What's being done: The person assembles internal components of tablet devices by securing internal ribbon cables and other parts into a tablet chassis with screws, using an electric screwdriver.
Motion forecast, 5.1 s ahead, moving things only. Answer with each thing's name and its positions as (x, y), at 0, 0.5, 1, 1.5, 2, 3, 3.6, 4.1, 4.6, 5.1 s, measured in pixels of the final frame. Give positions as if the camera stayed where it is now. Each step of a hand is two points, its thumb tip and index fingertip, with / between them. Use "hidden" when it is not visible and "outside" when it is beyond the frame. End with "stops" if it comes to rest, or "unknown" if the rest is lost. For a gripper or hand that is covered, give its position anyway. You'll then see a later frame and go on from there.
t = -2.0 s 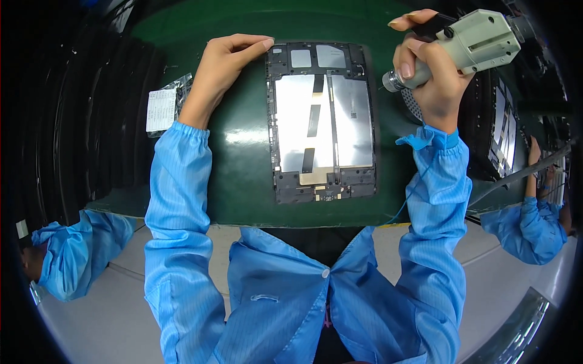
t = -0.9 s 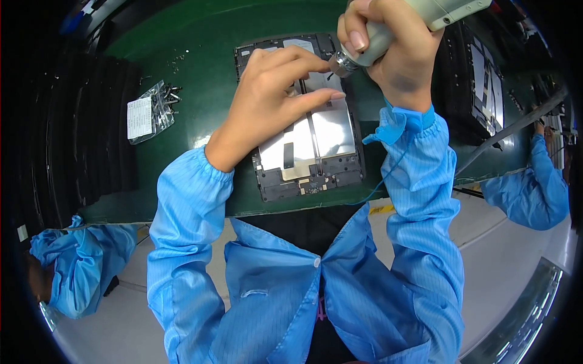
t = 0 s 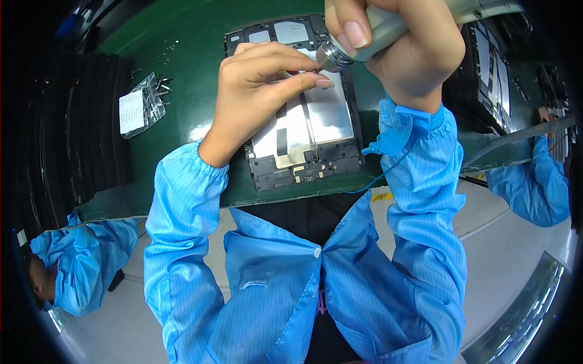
pale green electric screwdriver: (401, 23) (402, 25) (396, 21) outside outside outside outside outside outside outside
open tablet chassis: (297, 104) (297, 104) (297, 104) (297, 104) (297, 104) (297, 104) (297, 104) (297, 104) (297, 104) (292, 93)
left hand: (314, 79)/(311, 67) (320, 83)/(314, 73) (316, 81)/(310, 70) (211, 24)/(216, 20) (232, 29)/(234, 29) (227, 29)/(235, 33) (227, 28)/(235, 31) (226, 31)/(234, 34) (228, 29)/(234, 35) (293, 101)/(238, 100)

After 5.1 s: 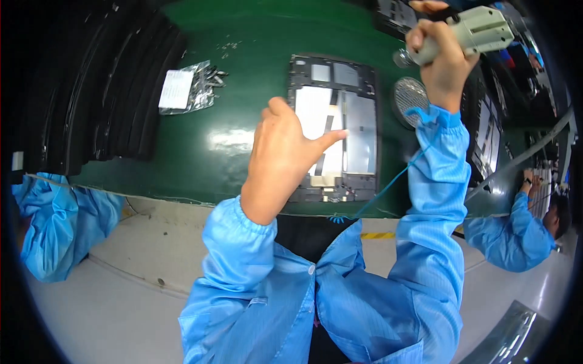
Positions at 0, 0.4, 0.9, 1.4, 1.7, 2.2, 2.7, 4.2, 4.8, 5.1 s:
pale green electric screwdriver: (460, 36) (482, 89) (487, 97) (487, 117) (478, 108) (484, 99) (476, 93) (472, 93) (469, 102) (468, 103)
open tablet chassis: (333, 126) (341, 132) outside outside outside stops
open tablet chassis: (397, 15) (397, 15) (397, 15) (397, 15) (378, 5) outside (331, 136) (323, 135) stops
small thin metal part: hidden hidden hidden hidden hidden hidden hidden (220, 78) (262, 33) (262, 36)
left hand: (334, 133)/(285, 117) (321, 118)/(293, 107) outside outside (363, 2)/outside outside (290, 123)/(264, 112) (218, 82)/(211, 76) (251, 36)/(252, 31) (255, 43)/(252, 35)
right hand: (430, 23)/(428, 17) (459, 82)/(460, 69) (463, 92)/(466, 76) (457, 104)/(465, 89) (454, 99)/(461, 85) (460, 91)/(467, 75) (470, 73)/(461, 57) (451, 76)/(455, 65) (441, 97)/(442, 77) (441, 96)/(444, 77)

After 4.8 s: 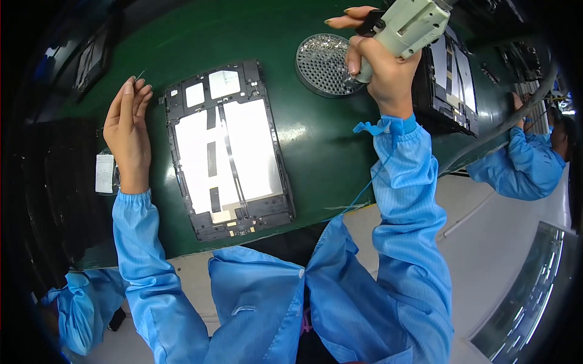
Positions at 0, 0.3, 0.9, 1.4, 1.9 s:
small thin metal part: (139, 76) (144, 77) (150, 77) (180, 73) (181, 81)
left hand: (128, 89)/(133, 79) (137, 91)/(138, 80) (145, 88)/(147, 79) (168, 81)/(173, 79) (168, 86)/(173, 83)

